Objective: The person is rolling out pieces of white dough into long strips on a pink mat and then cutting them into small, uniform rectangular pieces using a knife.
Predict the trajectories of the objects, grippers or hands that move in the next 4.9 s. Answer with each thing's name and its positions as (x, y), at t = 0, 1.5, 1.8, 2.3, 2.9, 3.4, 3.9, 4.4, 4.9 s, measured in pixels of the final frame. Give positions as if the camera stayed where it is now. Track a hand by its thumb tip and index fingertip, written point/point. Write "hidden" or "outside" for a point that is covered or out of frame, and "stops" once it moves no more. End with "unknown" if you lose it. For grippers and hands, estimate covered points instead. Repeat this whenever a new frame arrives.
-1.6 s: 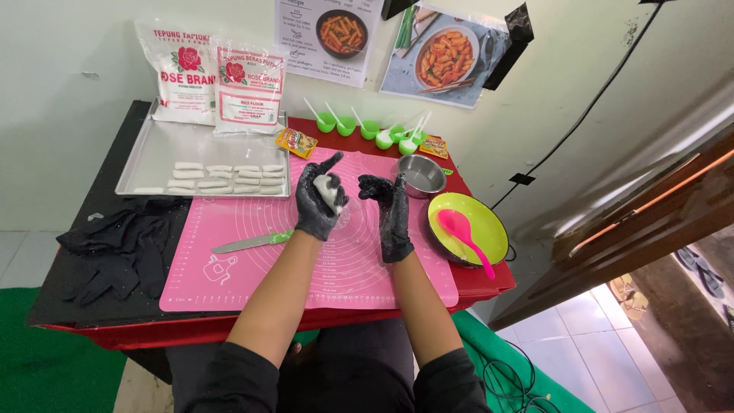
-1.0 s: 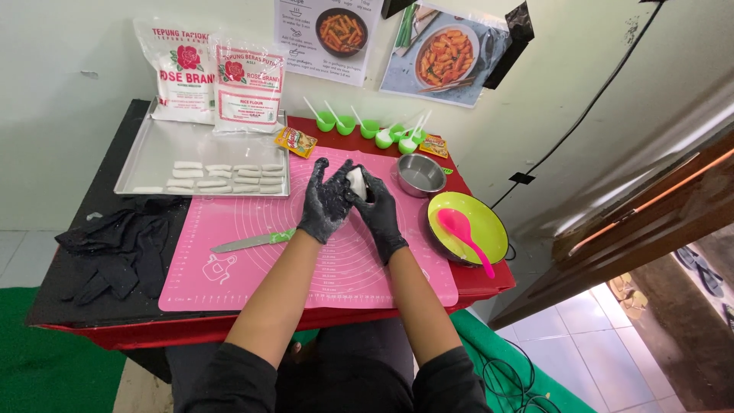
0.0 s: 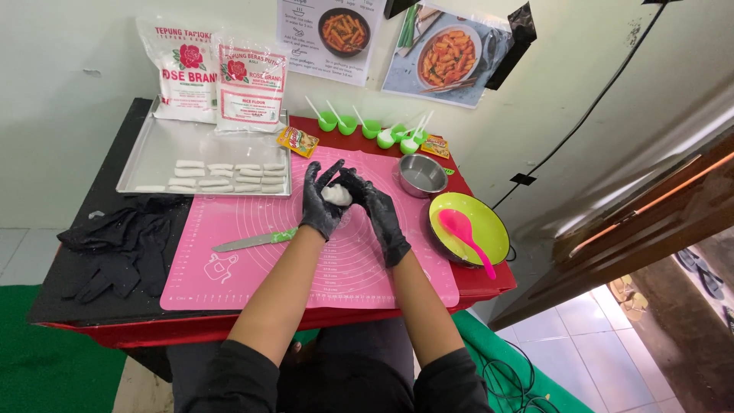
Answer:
white dough: (336, 195) (361, 229) (357, 223) (352, 214) (353, 212) (354, 210) (358, 211) (362, 213) (366, 214)
left hand: (319, 161)/(343, 160) (273, 147)/(269, 130) (318, 176)/(305, 158) (307, 176)/(287, 166) (302, 177)/(283, 162) (300, 179)/(279, 163) (302, 181)/(283, 164) (303, 177)/(283, 171) (317, 191)/(301, 173)
right hand: (360, 183)/(351, 177) (362, 188)/(356, 183) (330, 211)/(328, 184) (329, 186)/(331, 167) (334, 238)/(328, 206) (328, 180)/(333, 160) (336, 235)/(334, 201) (332, 231)/(331, 197) (373, 172)/(368, 157)

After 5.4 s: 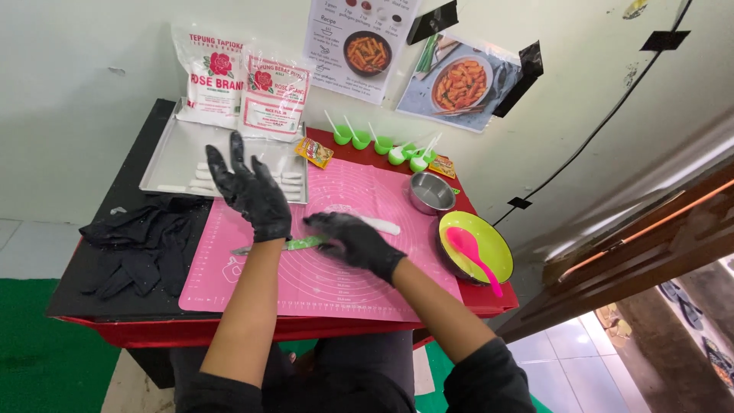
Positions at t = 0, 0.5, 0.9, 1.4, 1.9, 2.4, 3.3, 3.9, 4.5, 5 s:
knife with green handle: (291, 245) (315, 251) (391, 234) (389, 241) (387, 241) (385, 241) (383, 245) (409, 239) (421, 239) hidden
left hand: (256, 156)/(239, 133) (254, 154)/(234, 143) (265, 155)/(253, 140) (273, 162)/(258, 145) (271, 162)/(249, 143) (276, 155)/(242, 149) (280, 162)/(249, 153) (328, 183)/(302, 163) (330, 188)/(303, 164) (328, 193)/(303, 164)
right hand: (317, 250)/(308, 222) (327, 269)/(327, 251) (388, 263)/(400, 248) (388, 270)/(400, 247) (387, 270)/(398, 246) (383, 269)/(391, 252) (384, 272)/(394, 250) (410, 260)/(417, 243) (408, 268)/(416, 251) (381, 234)/(384, 219)

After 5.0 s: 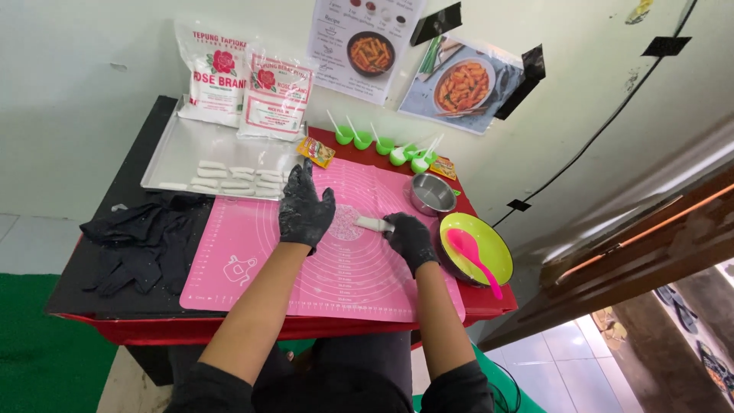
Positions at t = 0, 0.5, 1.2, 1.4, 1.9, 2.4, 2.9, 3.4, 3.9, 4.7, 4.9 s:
white dough: (368, 223) (368, 223) (369, 222) (364, 223) (364, 222) (348, 210) stops
short white dough piece: (387, 227) (393, 209) (331, 272) stops
left hand: (329, 191)/(305, 162) (333, 188)/(312, 167) (323, 178)/(327, 181) (358, 204)/(351, 209) (337, 200)/(332, 202) (322, 182)/(320, 190) (311, 167)/(312, 173) (311, 168)/(311, 165) (312, 172)/(310, 160) stops
right hand: (382, 233)/(384, 218) (386, 213)/(390, 209) (362, 231)/(364, 208) (359, 231)/(362, 214) (359, 228)/(360, 214) (348, 207)/(349, 198) (334, 196)/(330, 171) (326, 214)/(324, 195) (332, 212)/(328, 191) (335, 213)/(331, 190) (341, 229)/(332, 206)

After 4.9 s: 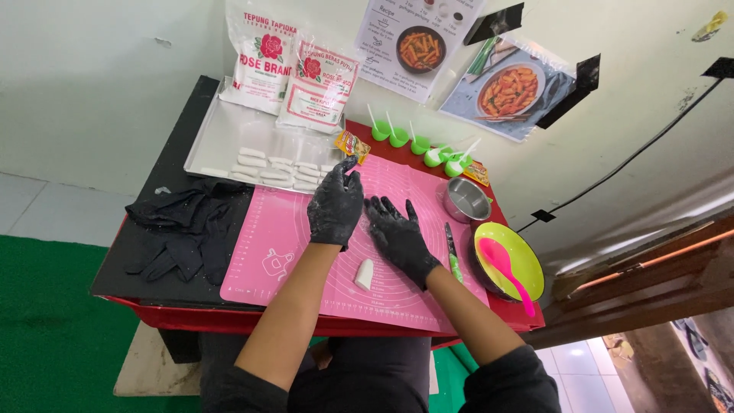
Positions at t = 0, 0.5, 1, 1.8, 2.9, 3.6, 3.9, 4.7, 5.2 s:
white dough: (388, 214) (388, 214) (388, 214) (388, 214) (388, 214) (388, 214) (388, 214) (380, 230) (385, 214)
right hand: (373, 230)/(365, 205) (368, 199)/(367, 176) (398, 159)/(395, 147) (377, 243)/(372, 211) (366, 196)/(371, 170) (385, 150)/(401, 145) (386, 171)/(401, 148) (381, 220)/(379, 191) (399, 166)/(393, 150)

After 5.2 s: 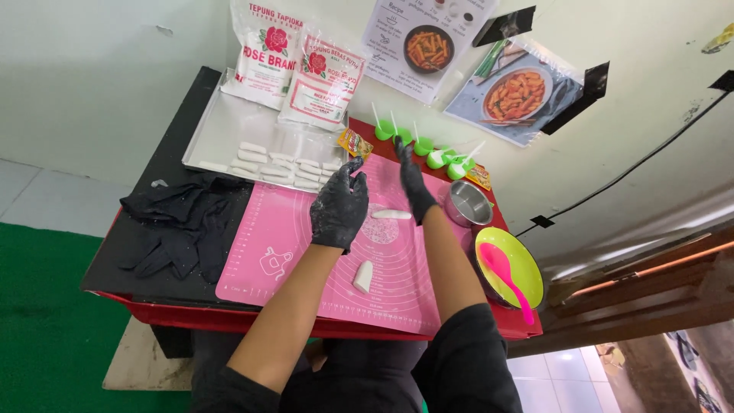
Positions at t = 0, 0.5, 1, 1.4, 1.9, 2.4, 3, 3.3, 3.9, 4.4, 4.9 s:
white dough: (391, 215) (382, 217) (392, 239) (387, 226) (382, 214) (401, 245) (391, 223) (387, 214) hidden hidden (389, 205)
right hand: (404, 165)/(398, 149) (366, 222)/(374, 174) (396, 231)/(390, 205) (374, 193)/(376, 169) (374, 208)/(376, 166) (439, 217)/(430, 196) (369, 207)/(370, 178) (376, 172)/(376, 157) (369, 222)/(375, 190) (371, 169)/(382, 153) (387, 184)/(386, 164)

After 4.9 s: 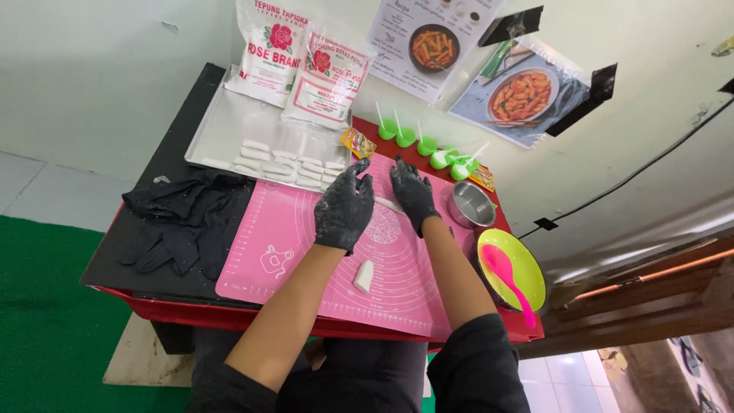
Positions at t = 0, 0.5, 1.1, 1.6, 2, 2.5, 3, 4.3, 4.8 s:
white dough: (390, 204) (382, 225) (391, 203) (400, 209) (407, 214) (417, 222) (401, 203) (398, 183) (428, 165)
left hand: (366, 177)/(365, 159) (368, 177)/(366, 158) (364, 178)/(361, 162) (364, 178)/(360, 162) (370, 178)/(368, 158) (370, 177)/(366, 157) (371, 176)/(368, 156) (364, 148)/(372, 130) (359, 147)/(353, 149)
right hand: (388, 183)/(388, 163) (379, 230)/(381, 199) (395, 162)/(406, 147) (369, 167)/(377, 153) (374, 218)/(375, 189) (378, 191)/(376, 166) (413, 177)/(408, 161) (417, 167)/(400, 154) (369, 171)/(377, 150)

